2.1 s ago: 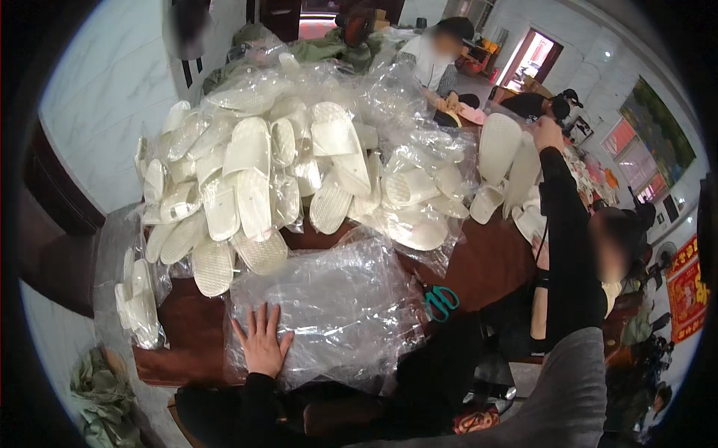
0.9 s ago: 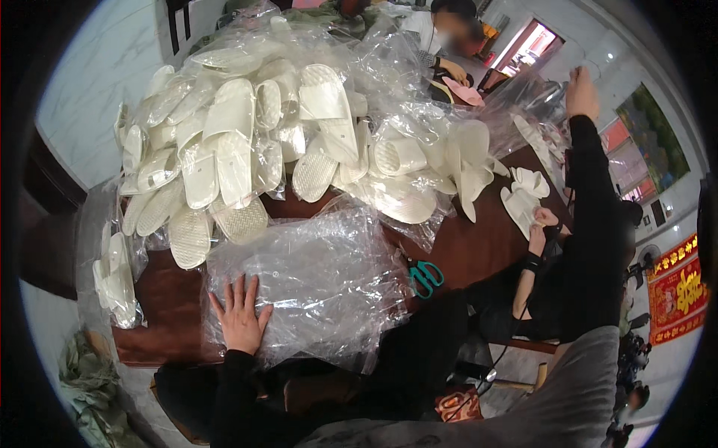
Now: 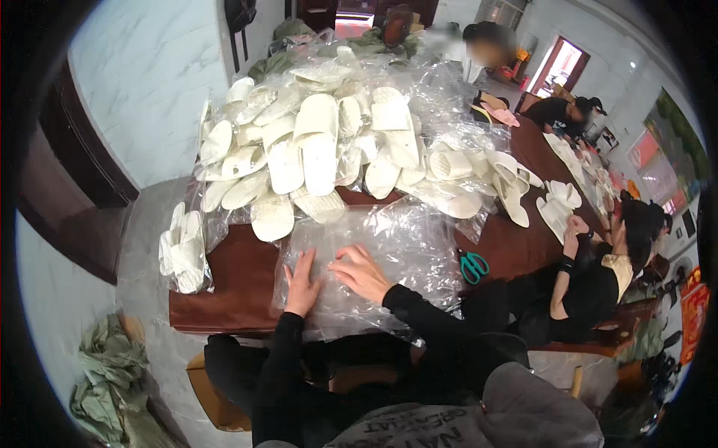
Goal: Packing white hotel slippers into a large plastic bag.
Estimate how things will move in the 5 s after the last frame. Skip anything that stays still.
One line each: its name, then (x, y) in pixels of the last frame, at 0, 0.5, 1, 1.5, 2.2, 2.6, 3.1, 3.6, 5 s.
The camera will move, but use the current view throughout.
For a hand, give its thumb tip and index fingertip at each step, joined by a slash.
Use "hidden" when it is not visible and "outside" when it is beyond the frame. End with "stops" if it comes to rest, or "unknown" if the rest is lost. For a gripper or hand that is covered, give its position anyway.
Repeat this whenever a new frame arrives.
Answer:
clear plastic bag: (376, 258) (382, 254) (362, 266) (368, 267) (368, 267) (368, 267) (368, 267) (368, 267) hidden
clear plastic bag: (458, 162) (458, 162) (458, 162) (458, 162) (454, 163) (493, 140) (475, 154) (501, 107) (393, 253)
pair of white slippers: (454, 165) (454, 165) (454, 165) (454, 165) (446, 166) (491, 153) (475, 164) (492, 132) (504, 150)
left hand: (320, 283)/(312, 251) (297, 252)/(296, 234) (332, 289)/(319, 255) (343, 282)/(336, 257) (343, 284)/(333, 261) (345, 281)/(335, 259) (347, 281)/(336, 258) (348, 282)/(337, 259) (307, 251)/(302, 231)
right hand: (335, 276)/(328, 266) (327, 282)/(317, 261) (372, 262)/(371, 236) (373, 256)/(371, 240) (463, 161)/(459, 152) (494, 109)/(496, 107) (450, 172)/(451, 166) (532, 85)/(535, 86) (339, 271)/(339, 252)

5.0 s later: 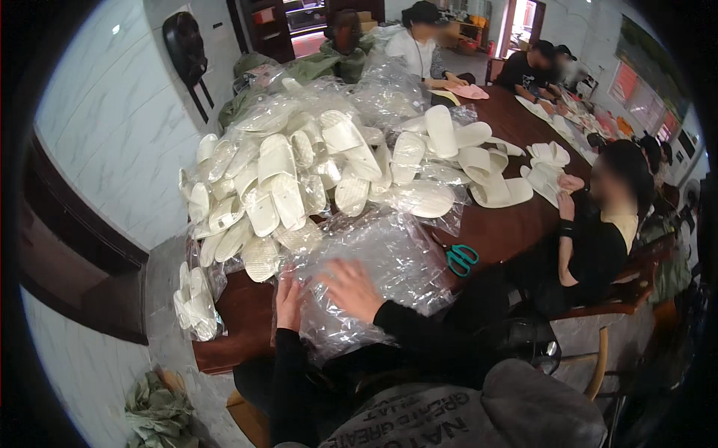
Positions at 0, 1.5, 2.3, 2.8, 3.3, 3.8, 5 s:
clear plastic bag: (372, 267) (357, 283) (357, 283) (357, 283) (357, 283) (357, 283) hidden
clear plastic bag: (424, 168) (436, 133) (431, 142) (430, 139) (459, 108) (493, 73) (371, 266)
pair of white slippers: (415, 162) (423, 148) (424, 144) (426, 141) (458, 119) (461, 144) (461, 144)
right hand: (326, 296)/(322, 278) (459, 88)/(454, 100) (449, 162)/(441, 155) (434, 165)/(433, 162) (481, 73)/(484, 74) (518, 20)/(522, 23) (354, 302)/(350, 280)

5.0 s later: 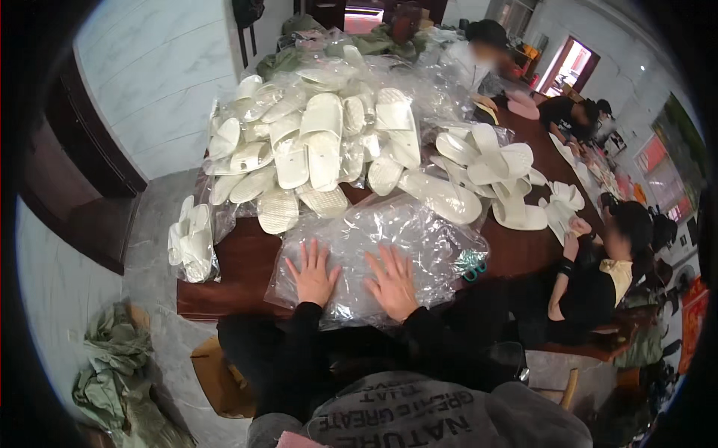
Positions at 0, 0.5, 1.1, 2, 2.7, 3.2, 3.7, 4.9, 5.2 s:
stack of clear plastic bags: (370, 267) (370, 267) (370, 267) (370, 267) (361, 270) (370, 272) (377, 285) stops
clear plastic bag: (387, 249) (379, 260) (376, 262) (364, 263) (364, 267) (375, 269) (381, 270) (359, 281) (361, 284)
left hand: (336, 271)/(325, 248) (317, 264)/(313, 248) (317, 268)/(303, 244) (311, 276)/(292, 247) (297, 271)/(278, 261) (297, 265)/(284, 250) (319, 276)/(297, 259) (314, 264)/(312, 259) (314, 267)/(317, 258)
right hand: (368, 278)/(369, 255) (348, 290)/(350, 268) (345, 293)/(345, 270) (367, 280)/(370, 257) (425, 274)/(446, 256) (443, 281)/(461, 262) (312, 249)/(306, 232) (337, 236)/(335, 230) (337, 240)/(336, 235)

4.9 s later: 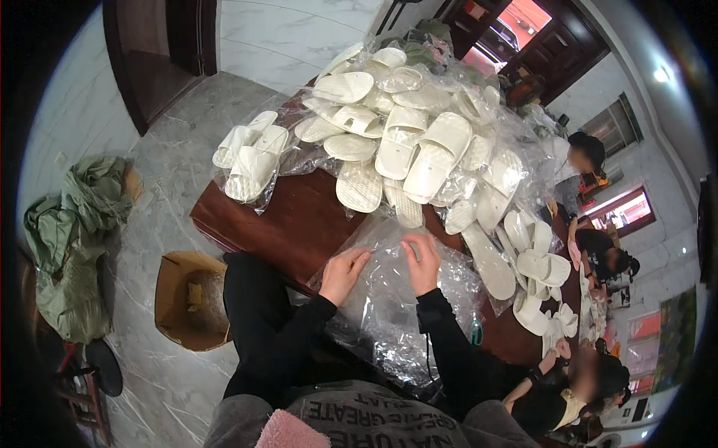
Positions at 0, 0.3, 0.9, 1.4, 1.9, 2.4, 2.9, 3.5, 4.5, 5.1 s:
clear plastic bag: (398, 297) (399, 300) (403, 303) (402, 312) (405, 305) (403, 304) (414, 314) (413, 307) (405, 302) (410, 281)
left hand: (368, 257)/(366, 250) (363, 258)/(369, 252) (373, 266)/(379, 257) (388, 299)/(387, 288) (383, 251)/(372, 238) (391, 245)/(385, 240) (389, 312)/(379, 305) (386, 252)/(380, 232) (363, 299)/(357, 289) (359, 277)/(366, 252)
right hand: (404, 245)/(406, 240) (406, 250)/(408, 246) (397, 255)/(403, 250) (415, 273)/(419, 273) (408, 238)/(413, 235) (411, 232)/(417, 223) (452, 254)/(454, 249) (434, 253)/(436, 249) (438, 238)/(441, 236) (372, 212)/(376, 199)

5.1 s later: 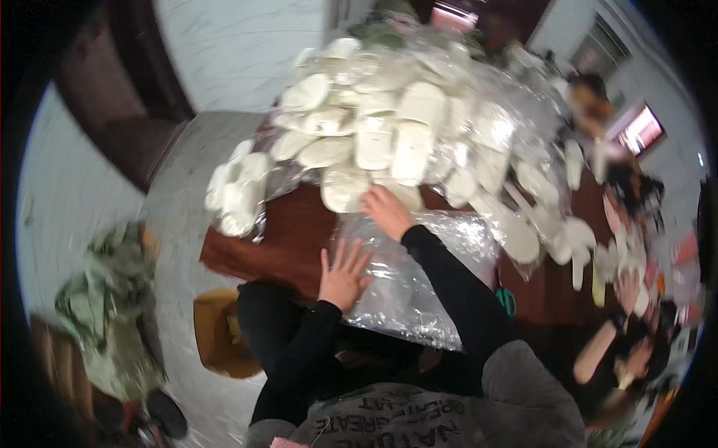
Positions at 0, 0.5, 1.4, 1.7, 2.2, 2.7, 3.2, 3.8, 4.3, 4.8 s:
clear plastic bag: (510, 232) (510, 232) (559, 204) (597, 205) (608, 192) (418, 257) (417, 259) (419, 268) stops
pair of white slippers: (507, 228) (507, 228) (549, 209) (566, 234) (547, 287) stops
right hand: (364, 210)/(363, 195) (459, 261)/(453, 250) (603, 167)/(603, 169) (639, 166)/(638, 164) (619, 166)/(612, 159) (343, 281)/(347, 255) (393, 280)/(403, 250) (391, 276)/(397, 250) (377, 290)/(386, 261) (515, 286)/(528, 250)

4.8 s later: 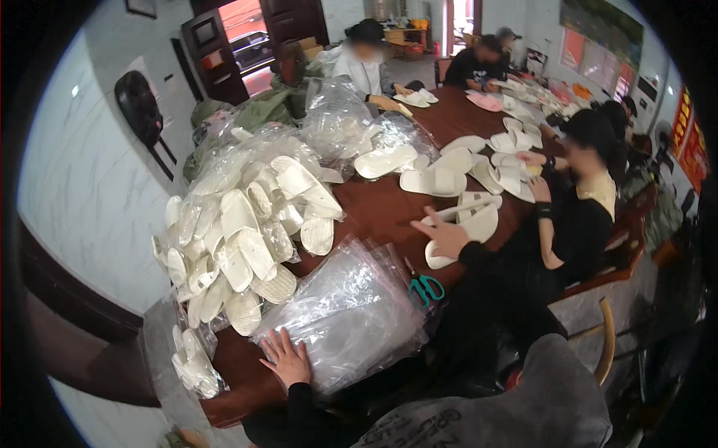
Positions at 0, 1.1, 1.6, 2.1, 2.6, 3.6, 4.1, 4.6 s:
clear plastic bag: (393, 155) (393, 155) (387, 154) (430, 119) (438, 80) (361, 307) (353, 304) (361, 332)
pair of white slippers: (463, 227) (443, 190) stops
pair of white slippers: (386, 160) (386, 160) (380, 160) (427, 131) (411, 147) stops
right hand: (435, 256)/(414, 222) (416, 135)/(417, 131) (380, 165)/(374, 154) (431, 71)/(435, 69) (444, 19)/(446, 19) (301, 347)/(282, 330) (291, 334)/(275, 317) (377, 437)/(362, 441)

